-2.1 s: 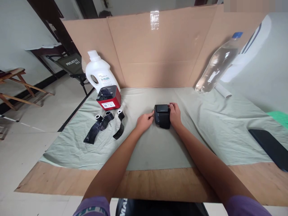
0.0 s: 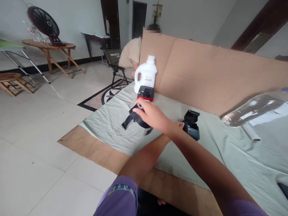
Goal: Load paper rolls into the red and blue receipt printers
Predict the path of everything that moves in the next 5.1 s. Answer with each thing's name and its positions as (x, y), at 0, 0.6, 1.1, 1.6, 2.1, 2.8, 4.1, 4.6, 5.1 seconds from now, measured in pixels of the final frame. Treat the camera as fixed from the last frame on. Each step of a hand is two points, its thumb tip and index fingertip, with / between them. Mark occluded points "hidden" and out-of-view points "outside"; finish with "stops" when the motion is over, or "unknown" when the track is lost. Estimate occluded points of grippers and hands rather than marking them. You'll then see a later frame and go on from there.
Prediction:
black paper roll with white core: (134, 111) (134, 111) (132, 110) (179, 111) (197, 120) (188, 124) hidden hidden hidden
black paper roll with white core: (136, 109) (131, 126) stops
right hand: (135, 109)/(135, 108) (132, 115)/(133, 112) (133, 112)/(131, 109) (184, 112)/(183, 110) (203, 120)/(201, 118) (192, 124)/(190, 121) (194, 125)/(194, 121) (193, 125)/(192, 123) (201, 133)/(199, 126)

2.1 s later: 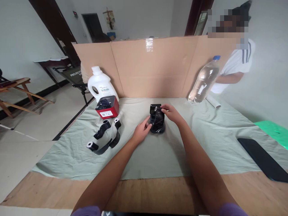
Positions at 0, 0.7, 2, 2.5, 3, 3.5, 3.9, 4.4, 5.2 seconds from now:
dark blue receipt printer: (157, 122) (156, 122) (157, 124) (157, 123) (158, 119) (207, 111) (211, 113) stops
black paper roll with white core: (158, 111) (155, 118) hidden hidden hidden hidden hidden hidden hidden
left hand: (150, 124)/(150, 116) (152, 128)/(156, 123) (153, 128)/(156, 122) (151, 124)/(151, 116) (159, 130)/(154, 110) (211, 124)/(201, 103) (215, 125)/(203, 106) (106, 114)/(105, 108) (100, 105)/(103, 101)
right hand: (161, 109)/(160, 108) (158, 116)/(156, 114) (159, 116)/(159, 113) (158, 117)/(158, 115) (163, 123)/(160, 117) (206, 114)/(211, 109) (209, 115)/(215, 109) (193, 117)/(202, 119) (106, 112)/(115, 95)

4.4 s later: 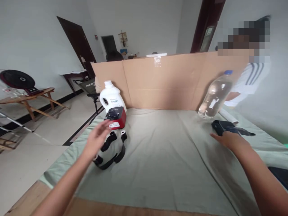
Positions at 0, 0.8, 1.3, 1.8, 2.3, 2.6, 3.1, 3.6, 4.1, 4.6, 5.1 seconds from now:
red and black receipt printer: (116, 118) (115, 116) (158, 136) (163, 138) (163, 140) (163, 140) (163, 141) (163, 142) (162, 141) (161, 142) (161, 137)
black paper roll with white core: hidden hidden hidden hidden hidden hidden hidden hidden hidden (159, 129) (99, 124)
left hand: (113, 128)/(112, 121) (108, 116)/(112, 112) (153, 143)/(145, 127) (157, 145)/(149, 130) (156, 149)/(154, 140) (156, 149)/(153, 141) (159, 150)/(154, 139) (161, 153)/(162, 144) (160, 154)/(162, 145) (154, 150)/(151, 137) (155, 146)/(153, 135)
right hand: (205, 133)/(216, 136) (113, 124)/(123, 106) (157, 150)/(172, 127) (163, 151)/(175, 132) (164, 151)/(173, 135) (165, 151)/(169, 140) (165, 152)/(171, 135) (178, 127)/(173, 118) (161, 136)/(158, 137) (159, 132)/(158, 129) (99, 126)/(96, 122)

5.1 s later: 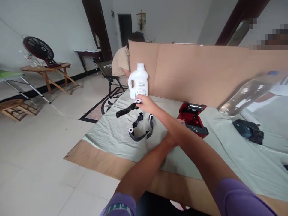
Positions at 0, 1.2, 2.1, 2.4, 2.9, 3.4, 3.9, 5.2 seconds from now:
black paper roll with white core: (141, 116) (156, 112) (200, 117) (196, 120) (189, 121) hidden hidden hidden
black paper roll with white core: (138, 103) (132, 112) stops
left hand: (186, 131)/(185, 121) (188, 135)/(185, 124) (198, 115)/(194, 116) (195, 117)/(192, 118) (189, 123)/(192, 122) (197, 128)/(196, 128) (197, 121)/(195, 123) (185, 123)/(183, 110)
right hand: (137, 105)/(135, 100) (158, 116)/(155, 109) (204, 121)/(196, 113) (202, 116)/(195, 117) (194, 121)/(189, 119) (198, 118)/(198, 121) (209, 112)/(205, 114) (202, 126)/(199, 116)

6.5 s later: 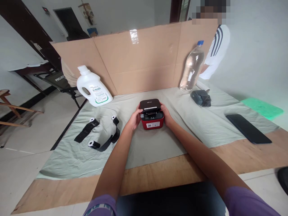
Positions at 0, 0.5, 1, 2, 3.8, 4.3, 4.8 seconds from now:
dark blue receipt printer: (200, 97) (200, 97) (200, 97) (200, 97) (200, 97) (199, 96) (180, 106)
red and black receipt printer: (151, 115) (151, 114) (152, 115) (153, 114) (103, 107) stops
black paper roll with white core: (94, 122) (94, 122) (94, 122) (94, 122) (94, 121) (94, 129) (94, 129)
left hand: (143, 110)/(145, 101) (143, 113)/(143, 102) (144, 114)/(144, 102) (144, 113)/(143, 103) (95, 114)/(95, 114) (95, 128)/(93, 127) (109, 123)/(109, 118)
right hand: (161, 106)/(157, 101) (159, 108)/(157, 102) (160, 109)/(157, 103) (162, 108)/(159, 104) (130, 109)/(131, 102) (194, 95)/(200, 91) (174, 106)/(180, 99)

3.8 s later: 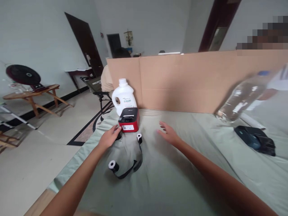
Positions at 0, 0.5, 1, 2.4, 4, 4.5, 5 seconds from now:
dark blue receipt printer: (252, 139) (253, 136) (224, 143) (190, 152) stops
black paper roll with white core: (118, 135) (117, 145) stops
left hand: (122, 128)/(120, 127) (118, 144)/(116, 142) (140, 148)/(139, 141) (180, 145)/(179, 145) (184, 147)/(181, 149) stops
right hand: (158, 131)/(159, 123) (247, 134)/(256, 131) (216, 141)/(224, 133) (202, 135)/(194, 131) stops

